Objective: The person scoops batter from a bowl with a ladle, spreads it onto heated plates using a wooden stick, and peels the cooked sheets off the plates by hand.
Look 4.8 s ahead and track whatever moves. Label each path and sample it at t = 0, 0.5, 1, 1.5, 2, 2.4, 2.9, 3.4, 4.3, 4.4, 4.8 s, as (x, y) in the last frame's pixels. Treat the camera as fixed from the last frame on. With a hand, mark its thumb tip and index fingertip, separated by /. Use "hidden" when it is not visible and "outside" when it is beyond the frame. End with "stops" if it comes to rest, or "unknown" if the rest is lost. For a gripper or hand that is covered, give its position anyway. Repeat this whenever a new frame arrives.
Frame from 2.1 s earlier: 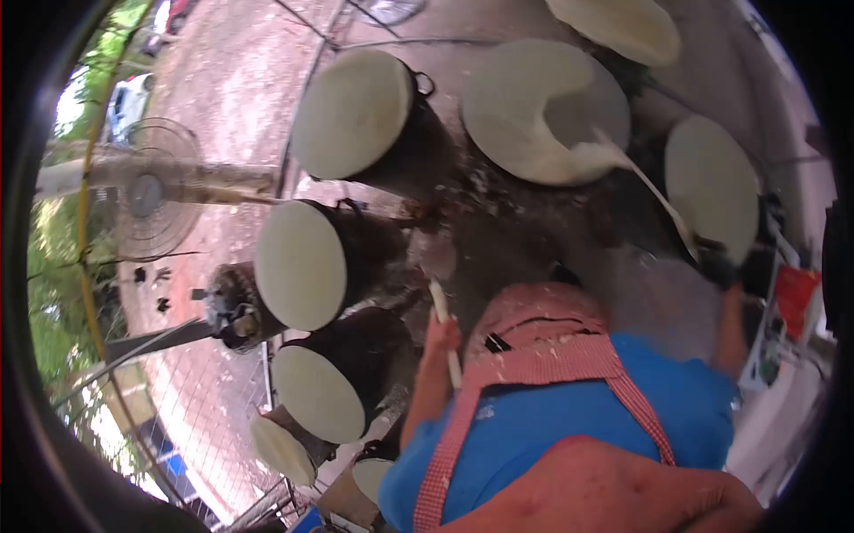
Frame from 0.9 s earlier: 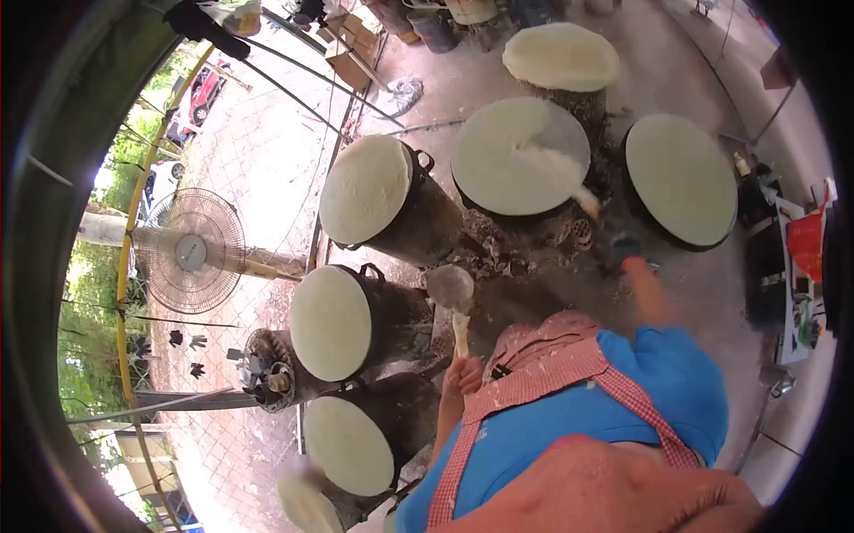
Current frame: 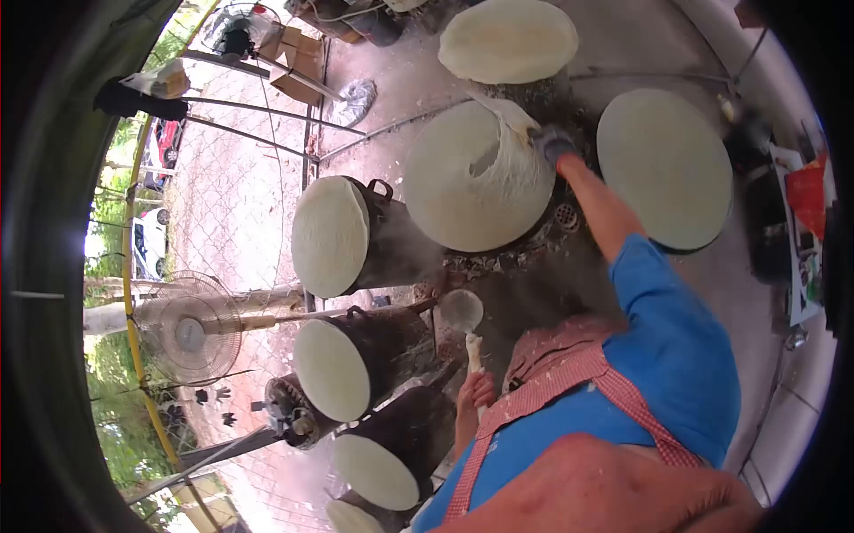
metal ladle with pale handle: (472, 346) (441, 367) (441, 354) (430, 286) (463, 226) (454, 308) (431, 351) (409, 391) (394, 376) (391, 372) (411, 346)
flat wooden spreading stick: (507, 115) (540, 180) (521, 194) (523, 174) (526, 209) (516, 258) (484, 221) (395, 276) (258, 224) (240, 186) outside
thin round cooked sheet: (330, 236) (330, 236) (330, 236) (330, 236) (330, 236) (330, 236) (330, 236) (327, 241) (308, 212) (295, 190) (335, 70)
left hand: (478, 374)/(473, 388) (449, 387)/(448, 400) (445, 372)/(444, 386) (431, 297)/(429, 311) (472, 225)/(469, 237) (453, 317)/(458, 312) (436, 369)/(439, 355) (414, 396)/(415, 395) (398, 382)/(402, 377) (395, 380)/(398, 375) (418, 359)/(419, 371)
right hand: (538, 142)/(547, 141) (560, 211)/(559, 202) (570, 221)/(566, 207) (577, 195)/(567, 179) (576, 240)/(573, 220) (576, 291)/(573, 275) (539, 251)/(541, 235) (452, 269)/(442, 253) (268, 210)/(270, 204) (255, 181)/(260, 174) (354, 26)/(366, 22)

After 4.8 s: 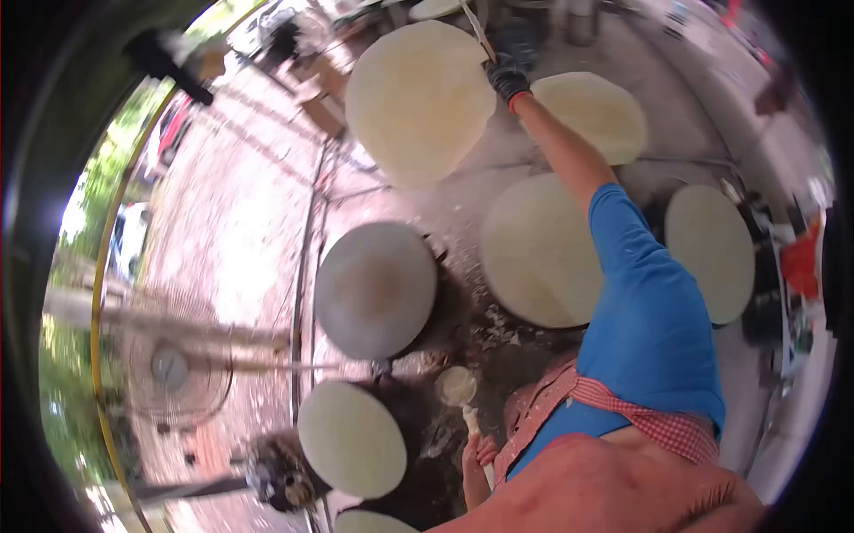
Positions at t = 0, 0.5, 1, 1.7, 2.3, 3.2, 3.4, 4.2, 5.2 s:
metal ladle with pale handle: (471, 420) (514, 387) (503, 432) outside outside outside outside (335, 312) (340, 380)
flat wooden spreading stick: (478, 29) (650, 117) (489, 113) outside outside outside outside (408, 266) (396, 258)
thin round cooked sheet: (420, 103) (576, 127) stops
left hand: (479, 434)/(479, 446) (512, 401)/(517, 415) (508, 442)/(512, 429) outside outside outside outside (352, 318)/(346, 313) (354, 395)/(335, 380)
right hand: (484, 61)/(492, 62) (633, 138)/(635, 143) (532, 145)/(535, 139) outside outside outside outside (471, 282)/(459, 263) (404, 286)/(406, 283)

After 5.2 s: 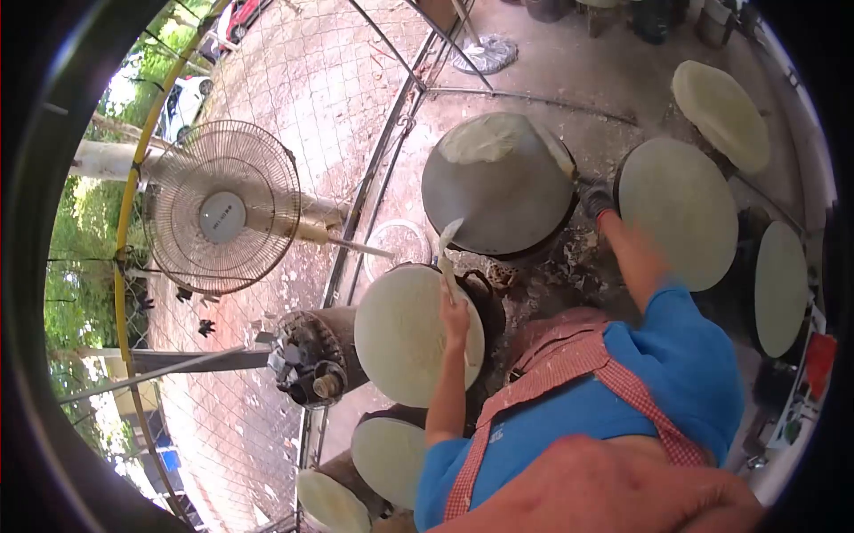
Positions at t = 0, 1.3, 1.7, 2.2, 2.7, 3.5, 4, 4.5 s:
metal ladle with pale handle: (448, 273) (450, 323) (454, 351) (466, 375) (451, 398) (449, 433) (463, 414) (474, 374)
flat wooden spreading stick: (558, 153) (501, 186) (515, 197) (526, 205) (562, 212) (525, 255) (540, 252) (558, 166)
left hand: (461, 296)/(443, 272) (475, 336)/(443, 327) (483, 361)/(452, 358) (495, 379)/(463, 379) (480, 409)/(449, 403) (461, 452)/(463, 451) (472, 437)/(471, 418) (483, 394)/(484, 406)
right hand: (560, 186)/(558, 185) (554, 177)/(545, 171) (568, 170)/(560, 167) (573, 157)/(566, 157) (632, 182)/(624, 179) (566, 285)/(562, 278) (584, 278)/(578, 270) (582, 194)/(584, 195)

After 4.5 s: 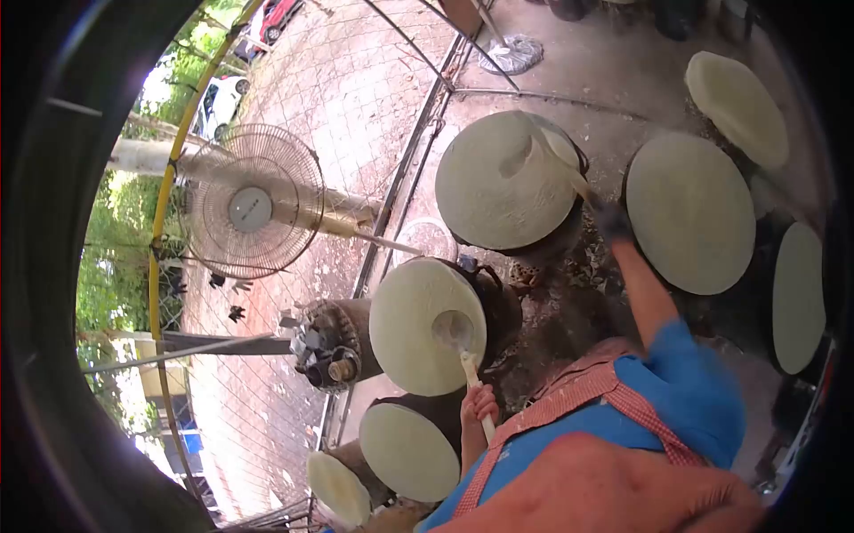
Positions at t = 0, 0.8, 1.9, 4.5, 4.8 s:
metal ladle with pale handle: (468, 365) (454, 381) (490, 266) outside outside
flat wooden spreading stick: (560, 163) (535, 190) (534, 234) outside outside
left hand: (475, 385)/(474, 397) (457, 395)/(458, 407) (498, 274)/(503, 279) outside outside
right hand: (584, 190)/(589, 192) (587, 226)/(583, 225) (597, 278)/(592, 264) outside outside

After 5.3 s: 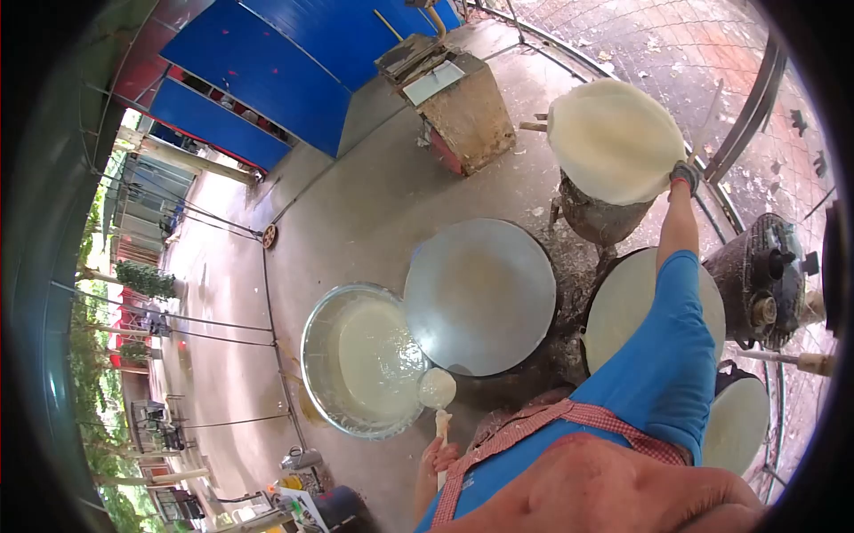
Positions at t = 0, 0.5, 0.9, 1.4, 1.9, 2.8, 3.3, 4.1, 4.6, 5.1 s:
metal ladle with pale handle: (442, 422) (446, 412) (433, 420) (358, 406) (374, 403) (214, 427) (297, 415) (439, 293) (375, 296) (378, 375)
flat wooden spreading stick: (706, 120) (623, 115) (618, 111) (389, 338) (376, 391) (250, 380) (362, 410) (516, 321) (494, 280) (475, 302)
left hand: (438, 436)/(438, 452) (442, 429)/(444, 442) (431, 434)/(436, 438) (363, 418)/(365, 408) (377, 401)/(377, 401) (226, 433)/(227, 433) (302, 428)/(309, 431) (444, 301)/(431, 275) (383, 327)/(366, 303) (376, 405)/(372, 384)
right hand: (675, 169)/(679, 169) (647, 165)/(655, 167) (637, 165)/(647, 157) (412, 335)/(414, 322) (395, 398)/(400, 388) (316, 425)/(315, 410) (417, 455)/(425, 446) (546, 378)/(551, 367) (505, 327)/(507, 319) (504, 340)/(503, 335)

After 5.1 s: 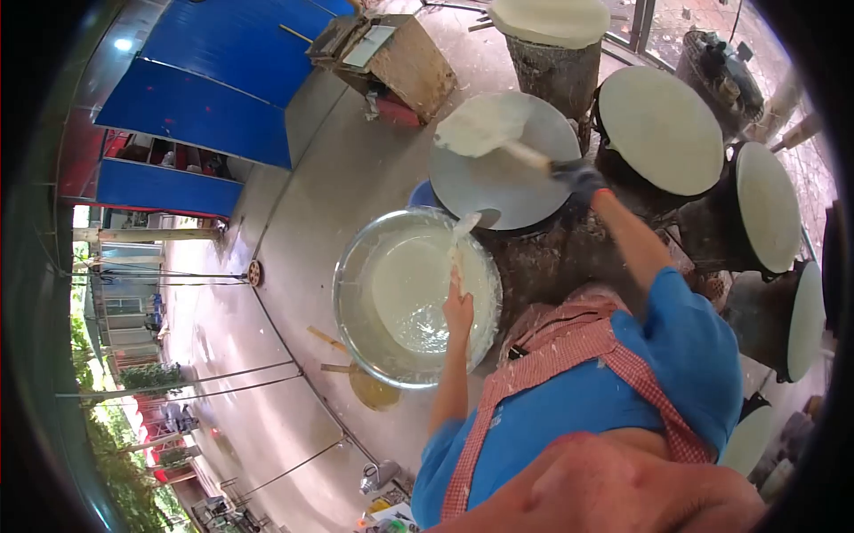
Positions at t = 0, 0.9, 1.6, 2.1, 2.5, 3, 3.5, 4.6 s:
metal ladle with pale handle: (455, 264) (464, 262) (468, 311) (483, 338) (490, 352) (472, 377) (459, 404) hidden
flat wooden spreading stick: (514, 147) (499, 139) (479, 112) (468, 147) (469, 139) (616, 176) (568, 217) (583, 168)
left hand: (466, 304)/(452, 277) (480, 300)/(461, 275) (499, 327)/(467, 320) (513, 348)/(482, 340) (516, 360)/(489, 357) (487, 386)/(466, 375) (471, 424)/(472, 421) unknown
right hand: (557, 166)/(552, 167) (552, 132)/(549, 131) (544, 113)/(539, 113) (526, 122)/(520, 124) (526, 120)/(520, 124) (678, 196)/(669, 201) (609, 275)/(608, 267) (615, 212)/(611, 202)

